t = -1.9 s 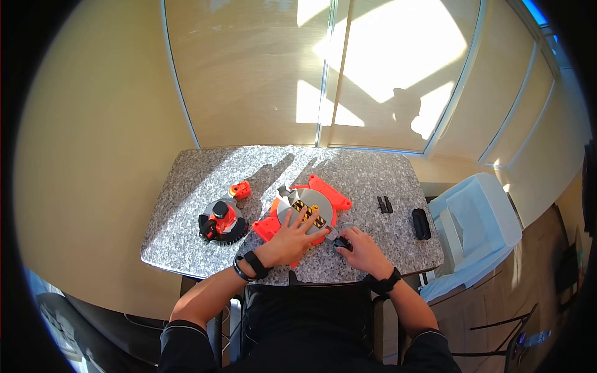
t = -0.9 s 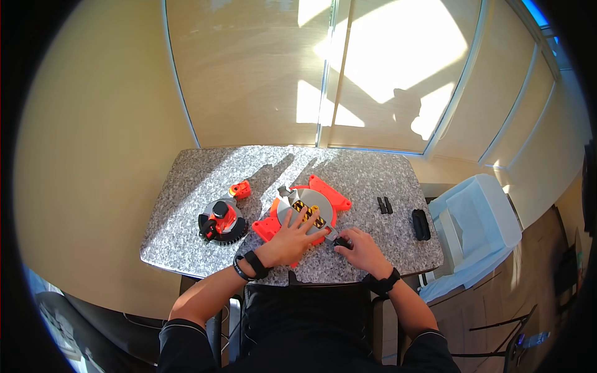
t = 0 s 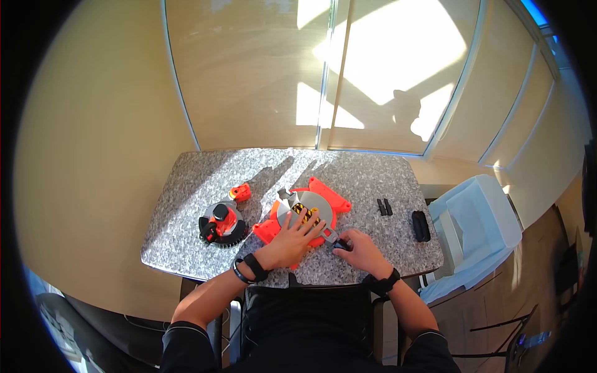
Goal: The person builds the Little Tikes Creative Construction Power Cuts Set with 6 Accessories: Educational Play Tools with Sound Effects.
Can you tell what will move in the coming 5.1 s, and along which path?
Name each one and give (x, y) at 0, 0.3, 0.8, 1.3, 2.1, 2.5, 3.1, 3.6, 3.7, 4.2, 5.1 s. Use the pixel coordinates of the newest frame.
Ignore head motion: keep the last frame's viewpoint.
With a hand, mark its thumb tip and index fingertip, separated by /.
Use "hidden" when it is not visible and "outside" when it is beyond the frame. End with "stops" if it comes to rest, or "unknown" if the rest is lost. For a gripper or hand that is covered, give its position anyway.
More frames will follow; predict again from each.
small black knob: (341, 245) (342, 245) (342, 246) (341, 247) (315, 264) stops
thin black fence piece: (388, 207) (388, 207) (388, 207) (388, 207) (388, 207) (388, 207) (387, 204) (386, 202) (386, 202) (388, 201) (345, 206)
left hand: (309, 246)/(324, 220) (309, 246)/(323, 219) (303, 252)/(282, 215) (297, 255)/(274, 226) (275, 239)/(271, 224) (273, 235)/(271, 224) (276, 239)/(274, 220) (275, 245)/(277, 227) stops
right hand: (334, 250)/(341, 237) (335, 248)/(341, 238) (353, 220)/(355, 210) (342, 214)/(337, 195) (350, 231)/(352, 221) (349, 235)/(352, 225) (370, 208)/(371, 206) (386, 202)/(391, 199) (385, 204)/(391, 200) (388, 204)/(391, 198) (354, 206)/(350, 200)

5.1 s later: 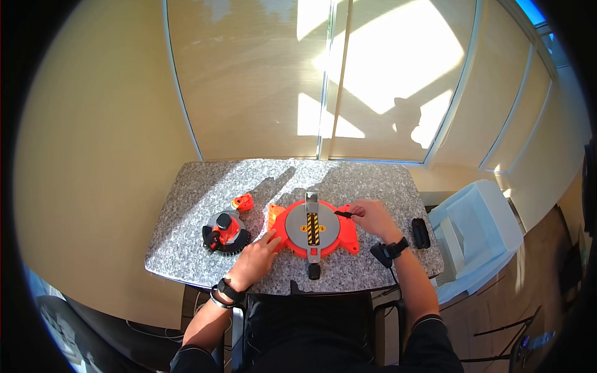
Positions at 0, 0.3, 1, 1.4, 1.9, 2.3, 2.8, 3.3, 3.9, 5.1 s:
thin black fence piece: (381, 215) (381, 215) (381, 215) (381, 215) (381, 215) (381, 214) (381, 214) (381, 213) (353, 219) (296, 228)
left hand: (274, 252)/(279, 236) (274, 252)/(279, 236) (274, 254)/(280, 236) (275, 254)/(279, 236) (276, 254)/(279, 236) (275, 254)/(278, 233) (274, 252)/(278, 231) (271, 249)/(276, 231) (288, 244)/(291, 230) (287, 227)/(292, 221)
right hand: (354, 215)/(349, 209) (349, 215)/(343, 210) (347, 215)/(342, 211) (348, 216)/(342, 211) (347, 218)/(342, 211) (369, 206)/(365, 203) (379, 213)/(385, 206) (383, 214)/(383, 207) (360, 219)/(360, 213) (331, 249)/(327, 229)

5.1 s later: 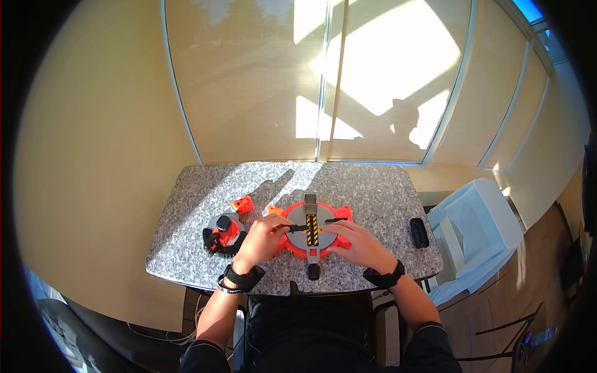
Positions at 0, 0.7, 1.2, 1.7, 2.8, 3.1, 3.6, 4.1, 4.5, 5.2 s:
thin black fence piece: (295, 228) (287, 218) stops
orange and black toy saw head: (227, 231) (227, 231) (227, 231) (227, 231) (227, 231) (227, 231) (227, 231) (227, 231) (228, 232) (241, 231)
left hand: (286, 228)/(291, 222) (277, 217)/(283, 212) (278, 218)/(283, 213) (278, 218)/(282, 214) (279, 223)/(282, 211) (267, 219)/(267, 202) (197, 209)/(196, 204) (204, 224)/(203, 220) (211, 225)/(210, 222) (224, 220)/(221, 209)
right hand: (329, 249)/(325, 229) (348, 249)/(347, 236) (348, 249)/(348, 237) (348, 249)/(347, 238) (347, 248)/(348, 237) (347, 248)/(348, 238) (348, 247)/(349, 234) (349, 246)/(348, 235) (350, 242)/(350, 233) (325, 224)/(318, 201)

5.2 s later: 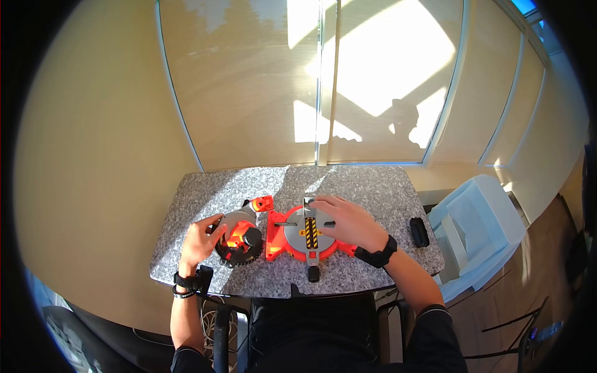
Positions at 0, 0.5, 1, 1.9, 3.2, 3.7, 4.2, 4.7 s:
orange and black toy saw head: (239, 235) (279, 241) (288, 246) (305, 212) (317, 190) (317, 198) stops
left hand: (224, 225)/(221, 215) (263, 234)/(259, 217) (277, 238)/(273, 220) (268, 224)/(268, 206) (290, 260)/(288, 243) stops
right hand: (323, 226)/(314, 204) (304, 230)/(291, 203) (309, 233)/(302, 213) (318, 214)/(312, 187) (308, 199)/(303, 190) (312, 193)/(306, 188) (311, 202)/(305, 192) (310, 203)/(304, 192)

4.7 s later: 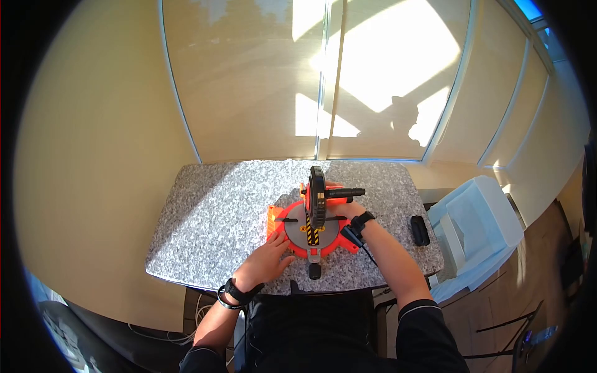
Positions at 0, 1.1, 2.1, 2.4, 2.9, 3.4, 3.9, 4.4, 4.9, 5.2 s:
orange and black toy saw head: (320, 196) (320, 196) (320, 202) (320, 208) (319, 216) (318, 221) (319, 221) (319, 217) (319, 207) (320, 204)
right hand: (312, 198)/(306, 187) (342, 212)/(345, 184) (335, 209)/(336, 193) (337, 221)/(335, 202) (336, 238)/(333, 215) (334, 249)/(333, 223) (334, 249)/(333, 223) (335, 239)/(334, 214) (338, 225)/(338, 198) (341, 221)/(341, 196)

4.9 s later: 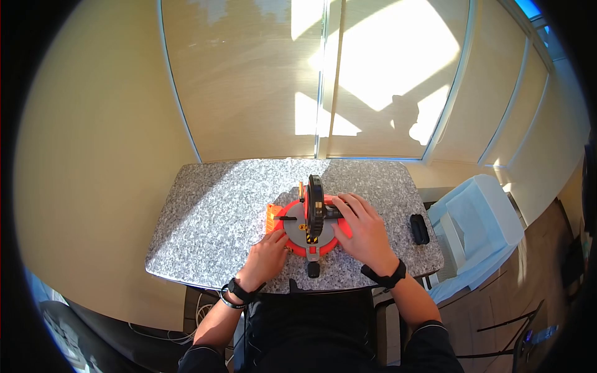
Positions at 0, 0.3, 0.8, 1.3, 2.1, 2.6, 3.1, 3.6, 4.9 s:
orange and black toy saw head: (317, 205) (318, 202) (318, 204) (318, 213) (318, 220) (318, 217) (318, 201) stops
black toy dust bag: (420, 229) (420, 229) (420, 229) (420, 229) (420, 229) (420, 229) (420, 229) (420, 229) (427, 205)
right hand: (336, 223)/(336, 196) (339, 219)/(338, 194) (339, 220)/(340, 205) (336, 236)/(338, 227) (335, 248)/(334, 242) (336, 247)/(336, 237) (341, 245)/(339, 238) (372, 233)/(373, 225) (430, 216)/(437, 208)

